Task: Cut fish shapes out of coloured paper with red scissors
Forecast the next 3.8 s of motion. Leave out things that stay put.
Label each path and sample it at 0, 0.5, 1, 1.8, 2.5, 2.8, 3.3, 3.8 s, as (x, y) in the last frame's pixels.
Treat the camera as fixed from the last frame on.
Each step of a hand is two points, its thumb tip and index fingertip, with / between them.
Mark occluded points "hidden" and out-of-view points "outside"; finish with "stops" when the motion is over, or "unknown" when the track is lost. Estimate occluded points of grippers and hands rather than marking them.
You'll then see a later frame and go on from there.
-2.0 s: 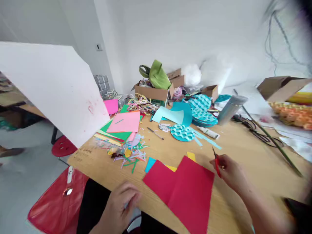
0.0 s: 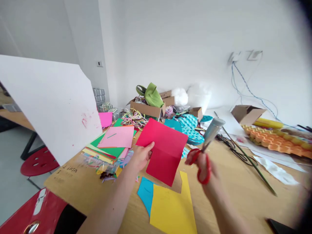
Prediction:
red-handled scissors: (201, 162) (167, 184) (166, 182) (168, 181) (200, 187) (203, 193) (209, 195) (209, 195)
red paper sheet: (163, 148) (142, 138) (149, 140) (150, 141) (152, 142) (167, 163) (168, 189) (164, 185)
left hand: (156, 143)/(155, 141) (136, 138)/(140, 139) (142, 140)/(148, 142) (143, 141)/(151, 141) (145, 139)/(152, 138) (160, 155)/(165, 156) (159, 193)/(164, 201) (167, 225)/(172, 213)
right hand: (200, 153)/(191, 161) (158, 177)/(164, 189) (158, 174)/(163, 187) (159, 172)/(162, 185) (200, 184)/(205, 194) (204, 187)/(208, 198) (180, 187)/(181, 186) (150, 151)/(152, 150)

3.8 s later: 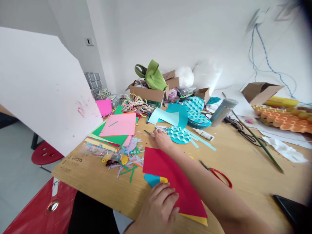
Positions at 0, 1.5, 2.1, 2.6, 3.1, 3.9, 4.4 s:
slim pen: (150, 135) (209, 207) (202, 205) (199, 205) stops
left hand: (176, 209)/(181, 198) (166, 220)/(179, 212) (171, 227)/(182, 211) (172, 229)/(182, 211) stops
right hand: (155, 138)/(156, 137) (187, 199)/(190, 202) (182, 197)/(186, 205) stops

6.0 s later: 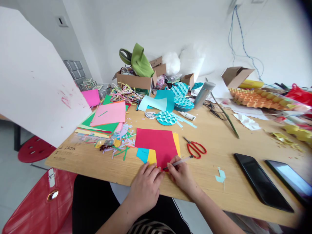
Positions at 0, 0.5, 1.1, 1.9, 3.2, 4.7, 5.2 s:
slim pen: (178, 162) (178, 162) (178, 162) (178, 162) (176, 163) (188, 158) (142, 121)
right hand: (167, 163)/(171, 168) (167, 162)/(171, 168) (167, 162)/(171, 168) (167, 162)/(171, 168) (168, 162)/(172, 167) (175, 156)/(178, 160) (139, 123)/(140, 122)

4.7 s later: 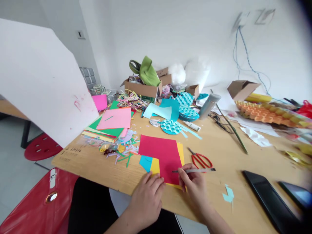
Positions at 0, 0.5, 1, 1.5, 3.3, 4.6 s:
red-handled scissors: (200, 160) (200, 160) (200, 160) (200, 160) (197, 159) (173, 157)
red paper sheet: (163, 154) (163, 154) (163, 154) (162, 156) (155, 121) (152, 120)
slim pen: (194, 170) (147, 127) (142, 127) (142, 127) hidden hidden
left hand: (163, 197)/(168, 182) (164, 195)/(167, 183) (162, 196)/(166, 183) (161, 196)/(167, 184) (150, 120)/(155, 119) (145, 121)/(154, 120)
right hand: (179, 167)/(182, 171) (143, 129)/(144, 128) (166, 147)/(171, 141) (169, 155)/(169, 143) (206, 161)/(202, 164) (167, 152)/(170, 160)

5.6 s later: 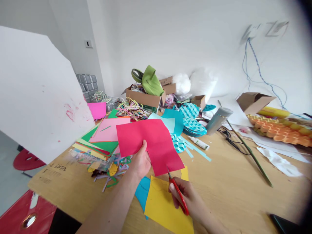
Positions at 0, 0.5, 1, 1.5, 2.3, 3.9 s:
red paper sheet: (152, 143) (155, 145) (158, 147) (159, 147) (160, 149) (162, 150)
left hand: (147, 139)/(154, 137) (149, 141)/(156, 139) (151, 143)/(157, 143) (152, 143)/(158, 143) (154, 144)/(158, 144) (157, 147)/(160, 148)

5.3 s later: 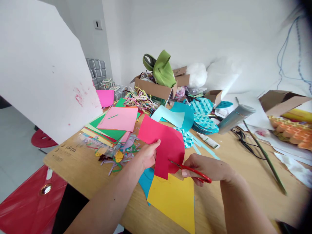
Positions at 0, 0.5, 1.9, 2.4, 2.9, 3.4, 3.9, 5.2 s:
red-handled scissors: (191, 171) (190, 171) (187, 174) (187, 173) (183, 172) (182, 172) (181, 172) (170, 158)
red paper sheet: (163, 141) (164, 142) (168, 143) (167, 143) (168, 143) (169, 144) (168, 144) (159, 136)
left hand: (163, 140)/(165, 139) (163, 141)/(165, 139) (167, 144)/(171, 143) (167, 144)/(170, 143) (168, 144)/(171, 144) (168, 144)/(168, 145) (168, 144)/(171, 145) (157, 136)/(164, 136)
right hand: (182, 173)/(190, 185) (180, 173)/(188, 184) (175, 177)/(196, 183) (174, 175)/(193, 180) (172, 174)/(189, 181) (170, 174)/(189, 179) (169, 174)/(187, 179) (168, 156)/(172, 158)

